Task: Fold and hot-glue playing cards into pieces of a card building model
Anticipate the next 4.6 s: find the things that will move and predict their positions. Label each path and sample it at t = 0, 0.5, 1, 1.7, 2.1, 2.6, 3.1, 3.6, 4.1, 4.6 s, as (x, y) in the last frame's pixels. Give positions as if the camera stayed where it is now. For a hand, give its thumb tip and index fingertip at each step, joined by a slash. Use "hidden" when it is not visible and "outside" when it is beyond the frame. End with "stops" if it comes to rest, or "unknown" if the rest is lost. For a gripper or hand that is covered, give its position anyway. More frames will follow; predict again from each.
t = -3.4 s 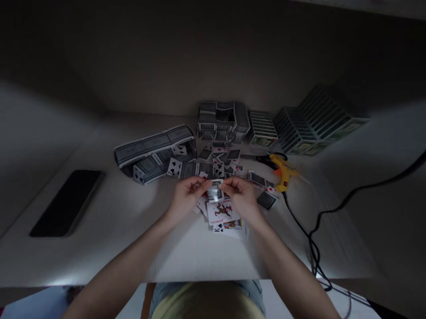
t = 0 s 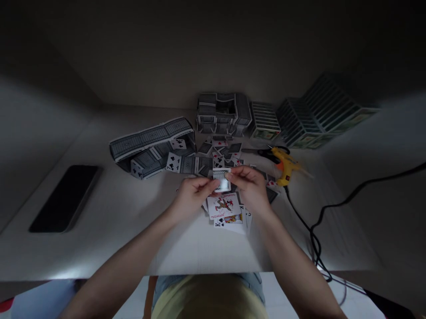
folded playing card piece with red print: (222, 182) (222, 180) (218, 184) (215, 189) (214, 191) (213, 191) (216, 181) stops
small card strip with red diamond: hidden hidden hidden hidden hidden (210, 175) (203, 159) (203, 159) (207, 160) (202, 162)
left hand: (220, 184)/(219, 193) (220, 185)/(218, 199) (216, 183)/(209, 200) (210, 186)/(203, 203) (209, 185)/(202, 202) (208, 181)/(203, 197) (220, 191)/(215, 167) (222, 199)/(218, 167) (221, 203)/(220, 167) (207, 173)/(212, 176)
right hand: (226, 175)/(230, 173) (227, 174)/(231, 173) (223, 177)/(227, 175) (219, 183)/(222, 180) (218, 183)/(222, 182) (218, 184)/(222, 182) (220, 177)/(224, 177) (228, 173)/(216, 178) (228, 175)/(213, 174) (217, 184)/(215, 175)

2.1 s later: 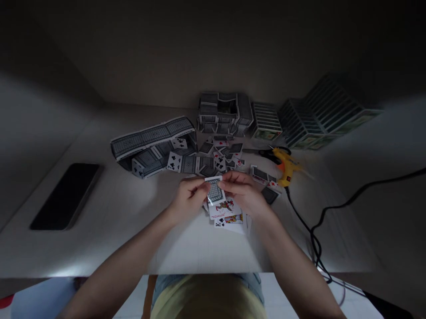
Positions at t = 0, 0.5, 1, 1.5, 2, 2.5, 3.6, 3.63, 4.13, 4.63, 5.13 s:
folded playing card piece with red print: (215, 191) (214, 191) (217, 181) (219, 180) (219, 182) (217, 181) (216, 178) (216, 178) (212, 171) (207, 164) (208, 166)
small card strip with red diamond: hidden (211, 175) (204, 159) (204, 158) (208, 159) (203, 162) (198, 163) (198, 163) (193, 161) (185, 158) (185, 157)
yellow hot glue gun: (286, 166) (286, 166) (286, 166) (286, 166) (286, 166) (286, 166) (286, 161) (286, 161) (278, 154) (249, 157) (239, 160)
left hand: (210, 184)/(203, 201) (209, 180)/(203, 197) (221, 191)/(216, 167) (223, 199)/(219, 167) (222, 202)/(221, 167) (208, 173)/(213, 175) (206, 175)/(207, 174) (207, 176)/(207, 174) (202, 172)/(202, 170) (196, 166)/(195, 166) (196, 166)/(195, 167)
right hand: (219, 183)/(223, 182) (219, 184)/(223, 181) (221, 177)/(225, 177) (230, 173)/(217, 178) (229, 175)/(214, 174) (218, 184)/(216, 175) (273, 164)/(293, 160) (275, 165)/(296, 161) (269, 157)/(285, 157) (243, 167)/(257, 145) (240, 171)/(242, 148)

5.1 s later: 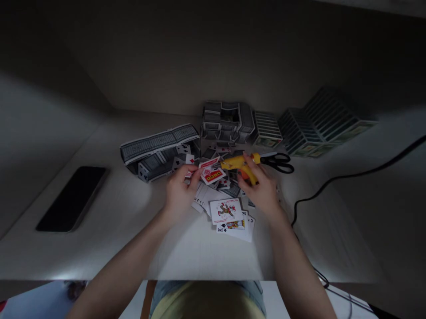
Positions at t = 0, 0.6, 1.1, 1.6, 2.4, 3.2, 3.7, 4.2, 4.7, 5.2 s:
folded playing card piece with red print: (212, 171) (213, 173) (213, 174) (213, 174) (218, 179) (230, 208) (211, 179) (209, 179) (211, 184) (211, 186)
small card strip with red diamond: (190, 162) (192, 163) (192, 162) (191, 162) (199, 165) (221, 181) (229, 172) (221, 181) (220, 180) (224, 181)
yellow hot glue gun: (242, 166) (243, 165) (246, 165) (248, 164) (289, 167) (291, 173) stops
left hand: (200, 171)/(199, 172) (201, 172)/(200, 172) (201, 172)/(200, 172) (200, 173)/(200, 173) (208, 176)/(207, 177) (221, 199)/(221, 202) (202, 175)/(200, 173) (202, 176)/(203, 171) (206, 178)/(206, 176) (201, 177)/(205, 179)
right hand: (242, 176)/(245, 155) (246, 177)/(245, 154) (249, 177)/(249, 153) (251, 176)/(250, 153) (279, 171)/(305, 164) (227, 181)/(227, 182) (240, 175)/(241, 173) (229, 178)/(230, 179) stops

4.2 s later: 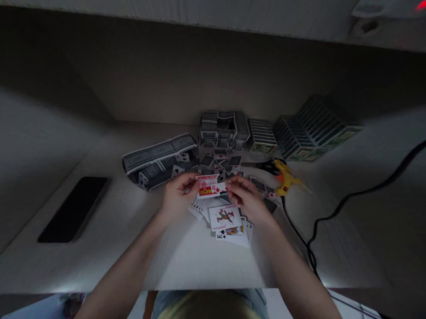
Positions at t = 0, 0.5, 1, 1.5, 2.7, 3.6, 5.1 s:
folded playing card piece with red print: (208, 186) (210, 191) (210, 192) (208, 196) (210, 200) (214, 200) (222, 208)
left hand: (201, 183)/(202, 178) (204, 185)/(205, 183) (200, 184)/(204, 186) (211, 190)/(210, 186) (214, 194)/(213, 193) (217, 189)/(213, 193) (220, 201)/(208, 214)
right hand: (227, 184)/(228, 185) (226, 184)/(228, 185) (225, 184)/(227, 186) (223, 190)/(222, 193) (224, 192)/(223, 193) (221, 193)/(224, 198) (220, 191)/(221, 194)

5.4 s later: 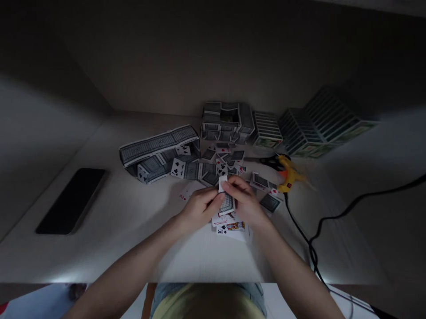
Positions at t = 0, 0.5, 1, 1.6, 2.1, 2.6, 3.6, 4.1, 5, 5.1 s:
folded playing card piece with red print: (226, 203) (224, 205) (223, 200) (224, 195) (223, 196) (228, 194) (228, 194) (219, 194) (216, 201) (216, 201)
small card strip with red diamond: (223, 183) (221, 183) (222, 186) (222, 189) hidden hidden hidden (232, 186) (233, 191) (233, 191)
left hand: (222, 197)/(215, 208) (221, 195)/(213, 209) (222, 199)/(215, 208) (212, 191)/(215, 190) (211, 189)/(212, 194) (211, 191)/(213, 192) (214, 193)/(215, 192) (215, 188)/(215, 191) (221, 188)/(213, 198) (221, 188)/(213, 198)
right hand: (225, 185)/(228, 191) (221, 187)/(223, 187) (223, 189)/(225, 188) (224, 193)/(223, 197) (223, 193)/(221, 193) (217, 194)/(217, 193) (216, 193)/(217, 192) (222, 185)/(224, 188) (221, 187)/(226, 198) (221, 188)/(226, 198)

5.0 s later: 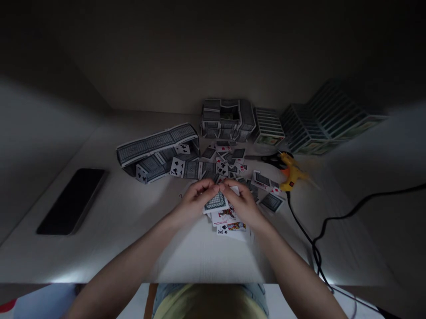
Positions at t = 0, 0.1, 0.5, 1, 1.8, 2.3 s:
folded playing card piece with red print: (216, 201) (216, 201) (215, 200) (218, 195) (223, 178) (222, 180)
small card strip with red diamond: (234, 191) (234, 190) (235, 191) (238, 189) (242, 181) (241, 181)
left hand: (221, 188)/(213, 197) (221, 188)/(213, 198) (219, 186)/(208, 197) (215, 185)/(203, 197) (130, 153)/(133, 151) unknown
right hand: (221, 187)/(226, 198) (221, 188)/(226, 198) (221, 185)/(226, 198) (225, 183)/(229, 196) (232, 174)/(231, 179) (231, 175)/(230, 179)

